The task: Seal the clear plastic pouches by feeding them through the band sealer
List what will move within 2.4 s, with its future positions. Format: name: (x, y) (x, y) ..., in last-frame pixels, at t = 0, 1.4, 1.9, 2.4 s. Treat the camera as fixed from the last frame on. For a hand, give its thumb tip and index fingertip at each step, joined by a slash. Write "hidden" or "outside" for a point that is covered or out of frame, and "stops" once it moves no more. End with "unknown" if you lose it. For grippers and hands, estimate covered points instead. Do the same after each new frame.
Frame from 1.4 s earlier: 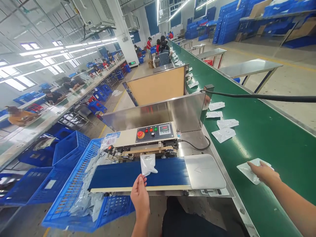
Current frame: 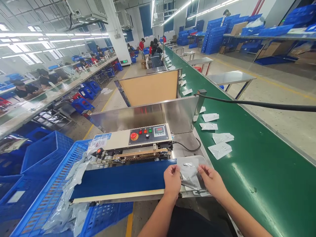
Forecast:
clear plastic pouch: (190, 171) (132, 186) stops
clear plastic pouch: (220, 150) (235, 170) (237, 173) (239, 176)
clear plastic pouch: (223, 138) (223, 138) (223, 138) (272, 166)
left hand: (181, 164)/(181, 168) (137, 194)/(135, 181) unknown
right hand: (196, 167)/(194, 170) (231, 167)/(231, 169) unknown

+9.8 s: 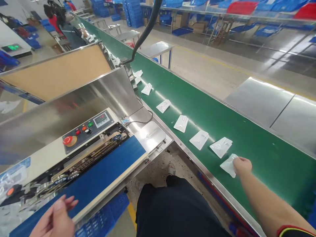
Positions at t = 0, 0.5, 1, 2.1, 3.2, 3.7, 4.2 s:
clear plastic pouch: (199, 139) (199, 139) (162, 134) (127, 142) (62, 191) stops
clear plastic pouch: (221, 146) (199, 142) (174, 138) hidden (130, 144) (131, 144) (105, 163)
clear plastic pouch: hidden hidden (169, 136) hidden (121, 151) (133, 144) hidden

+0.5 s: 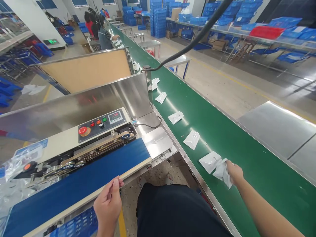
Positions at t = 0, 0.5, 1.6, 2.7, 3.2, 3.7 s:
clear plastic pouch: (210, 161) (172, 142) (135, 143) (70, 176) stops
clear plastic pouch: (207, 159) (182, 148) hidden (138, 145) (138, 145) (111, 158)
clear plastic pouch: hidden (179, 146) hidden (134, 151) (143, 146) hidden
left hand: (117, 180)/(119, 177) (141, 161)/(144, 156) (134, 140)/(137, 148) (132, 143)/(141, 148) (132, 140)/(136, 147) (122, 161)/(121, 158)

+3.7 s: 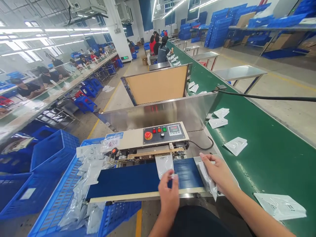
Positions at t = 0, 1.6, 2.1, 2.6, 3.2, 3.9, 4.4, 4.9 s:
clear plastic pouch: hidden (165, 163) (148, 170) (148, 170) hidden hidden hidden hidden
clear plastic pouch: (218, 122) (218, 122) (218, 122) (218, 122) (254, 178) (206, 166) (203, 166) (181, 164)
clear plastic pouch: (236, 145) (236, 145) outside (311, 225) (249, 181) (225, 179) (217, 178) (196, 172)
clear plastic pouch: (279, 205) (279, 205) hidden outside (254, 189) (240, 191) (233, 187) (210, 179)
left hand: (176, 174)/(173, 169) (159, 168)/(152, 161) (197, 168)/(194, 165) (173, 186)/(170, 184) (203, 182)/(200, 176) (193, 161)/(196, 171) (197, 159)/(197, 167) (178, 157)/(179, 161)

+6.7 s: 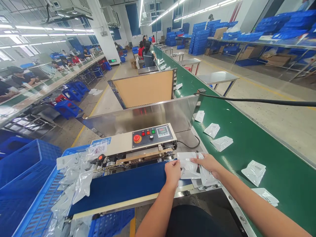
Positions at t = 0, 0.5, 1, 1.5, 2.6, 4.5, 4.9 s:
clear plastic pouch: (188, 165) (166, 166) (141, 172) (141, 172) hidden hidden hidden
clear plastic pouch: (208, 175) (189, 171) (182, 174) (188, 167) (142, 164) hidden hidden
clear plastic pouch: (222, 143) (222, 143) (222, 143) (222, 143) (222, 143) (278, 184) (210, 160)
clear plastic pouch: (254, 172) (254, 172) (254, 172) (254, 172) (254, 172) (297, 176) (214, 183)
clear plastic pouch: (265, 196) (265, 196) (265, 196) (265, 196) hidden (288, 223) (226, 192)
left hand: (182, 157)/(182, 163) (159, 161)/(161, 163) (177, 169)/(181, 164) (181, 159)/(181, 168) (155, 160)/(154, 160) (165, 166)/(164, 166) (198, 170)/(198, 165)
right hand: (190, 159)/(196, 159) (175, 157)/(180, 157) (184, 159)/(182, 152) (191, 159)/(192, 164) unknown

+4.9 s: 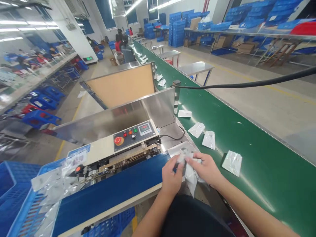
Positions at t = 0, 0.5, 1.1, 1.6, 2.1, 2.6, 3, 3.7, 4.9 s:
clear plastic pouch: (180, 153) (160, 169) (161, 158) (142, 169) (116, 181) (116, 181) (116, 181) hidden hidden
clear plastic pouch: (191, 172) (172, 183) (173, 167) (171, 172) (158, 169) (165, 163) (167, 158) (139, 171) (70, 202)
clear plastic pouch: (192, 182) (178, 189) (183, 167) (181, 171) (184, 174) (189, 177) (189, 166) (179, 171) (165, 156)
left hand: (180, 162)/(180, 158) (163, 162)/(170, 163) (162, 151)/(165, 157) (136, 166)/(140, 166) (167, 166)/(166, 157) (161, 157)/(166, 164) (163, 151)/(164, 162) (140, 175)/(137, 170) (160, 151)/(162, 158)
right hand: (189, 156)/(190, 160) (171, 165)/(170, 164) (171, 148)/(176, 151) (171, 151)/(173, 153) unknown

